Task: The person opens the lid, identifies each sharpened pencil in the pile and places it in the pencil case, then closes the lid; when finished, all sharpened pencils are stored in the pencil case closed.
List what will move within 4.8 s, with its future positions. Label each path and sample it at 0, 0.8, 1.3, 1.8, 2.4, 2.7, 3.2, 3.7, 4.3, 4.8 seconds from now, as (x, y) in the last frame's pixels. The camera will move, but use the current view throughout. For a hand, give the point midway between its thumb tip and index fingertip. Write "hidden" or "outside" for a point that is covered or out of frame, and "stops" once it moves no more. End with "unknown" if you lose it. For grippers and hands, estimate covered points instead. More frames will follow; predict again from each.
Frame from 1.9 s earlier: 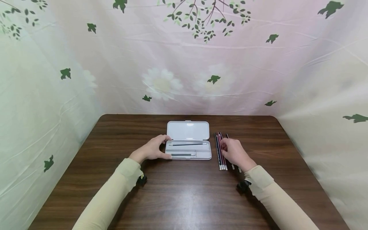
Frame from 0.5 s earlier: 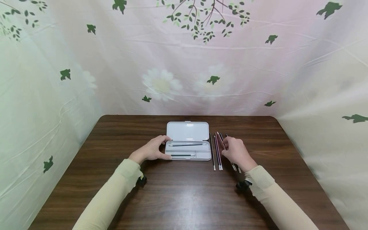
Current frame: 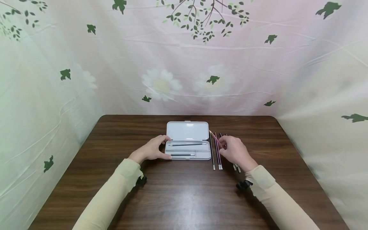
red sharpened pencil: (221, 146) (203, 145) (190, 147) stops
right hand: (224, 147) (207, 146) (194, 148) (188, 147) (212, 140) (220, 146) (218, 149) stops

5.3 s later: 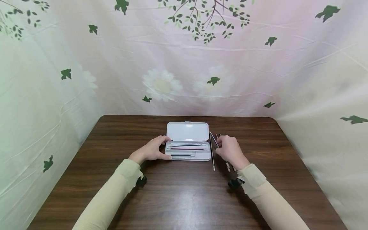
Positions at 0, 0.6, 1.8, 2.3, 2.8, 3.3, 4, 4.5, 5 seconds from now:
white pencil case with hinged lid: (188, 141) (188, 141) (188, 141) (188, 141) (188, 141) (188, 141) (188, 145) (188, 148) (188, 149)
dark blue sharpened pencil: (219, 148) (211, 145) (185, 146) (188, 146) (188, 146) (188, 146) (188, 146) hidden hidden
left hand: (174, 151) (174, 150) (173, 151) (174, 151) (173, 151) (170, 144) (172, 147) (172, 149) (174, 149)
right hand: (222, 148) (214, 146) (188, 146) (209, 139) (211, 138) (213, 135) (211, 140) (211, 145) (209, 150)

